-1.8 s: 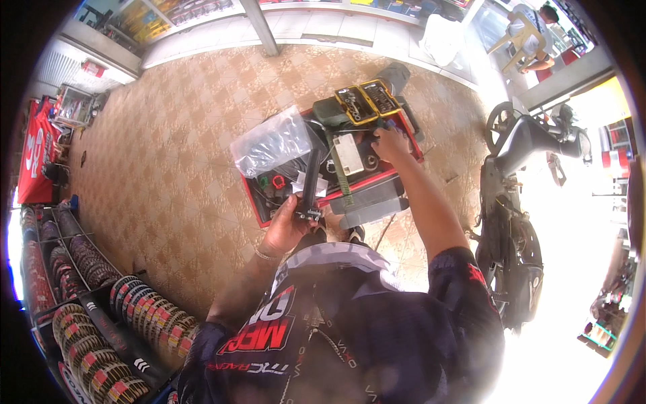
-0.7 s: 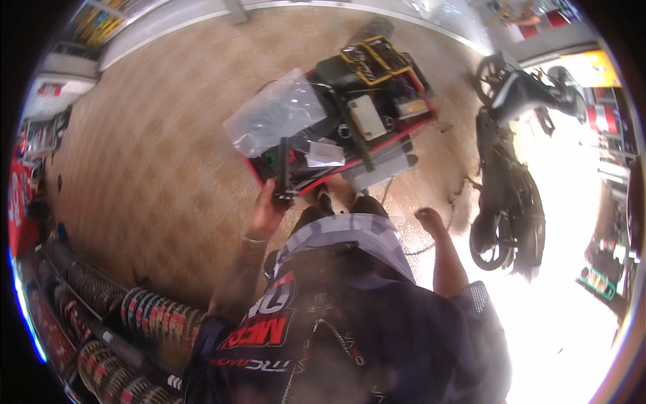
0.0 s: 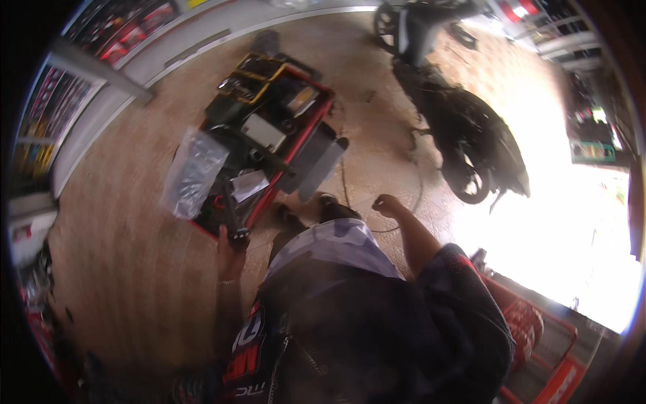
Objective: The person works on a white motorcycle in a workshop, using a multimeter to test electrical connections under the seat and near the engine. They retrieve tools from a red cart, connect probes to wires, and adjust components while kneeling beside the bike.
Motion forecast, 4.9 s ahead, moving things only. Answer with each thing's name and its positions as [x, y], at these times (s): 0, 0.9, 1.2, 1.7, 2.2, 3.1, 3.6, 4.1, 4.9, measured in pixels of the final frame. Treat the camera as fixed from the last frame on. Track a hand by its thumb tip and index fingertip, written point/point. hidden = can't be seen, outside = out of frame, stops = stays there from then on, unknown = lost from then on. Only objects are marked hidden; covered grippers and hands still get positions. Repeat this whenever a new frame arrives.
black metal bar with clamp end: [231, 215] [298, 232] [309, 227] [302, 224] [264, 230] [258, 238] [239, 237] [246, 251] [237, 221]
clear plastic bag: [194, 173] [194, 173] [194, 173] [194, 173] [194, 173] [194, 173] [189, 175] [150, 266] [193, 175]
left hand: [221, 228]/[235, 220] [290, 246]/[302, 242] [301, 239]/[311, 235] [301, 235]/[306, 223] [260, 243]/[268, 227] [261, 243]/[264, 227] [237, 252]/[246, 243] [230, 255]/[237, 245] [234, 238]/[241, 230]
right hand: [372, 207]/[377, 205] [403, 197]/[405, 197] [354, 193]/[350, 193] [294, 207]/[291, 208] [255, 214]/[253, 210] [248, 215]/[251, 208] [208, 155]/[215, 136] [172, 254]/[166, 248] [244, 219]/[229, 207]

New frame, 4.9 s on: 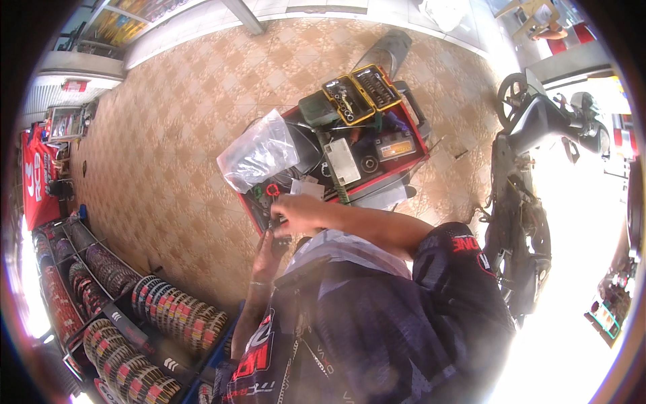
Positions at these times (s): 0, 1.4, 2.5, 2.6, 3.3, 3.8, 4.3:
black metal bar with clamp end: [277, 222] [291, 180] hidden hidden hidden hidden hidden
left hand: [266, 233]/[277, 227] [258, 269]/[255, 265] [205, 276]/[213, 278] [192, 268]/[198, 269] [134, 228]/[138, 230] [111, 213]/[115, 214] [99, 211]/[102, 213]
right hand: [284, 229]/[277, 209] [293, 194]/[286, 177] [173, 204]/[172, 197] [150, 206]/[148, 202] [158, 153]/[164, 147] [91, 162]/[93, 158] [96, 164]/[98, 160]

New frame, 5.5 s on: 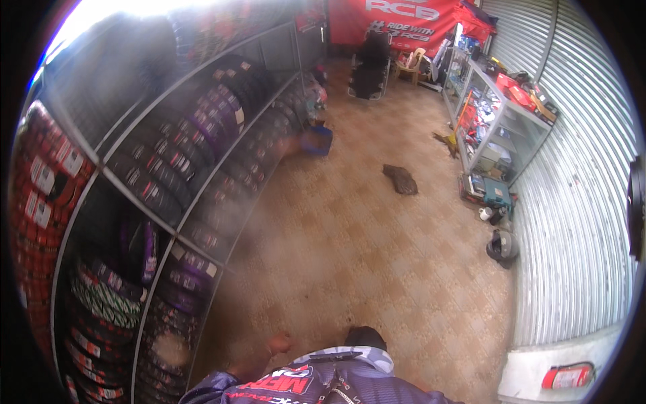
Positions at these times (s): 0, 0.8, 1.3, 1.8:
left hand: [294, 343]/[291, 339] [340, 200]/[334, 198] [343, 182]/[334, 186] [367, 162]/[357, 168]
right hand: [404, 378]/[407, 378] [407, 132]/[409, 132] [432, 212]/[433, 217] [431, 135]/[432, 138]

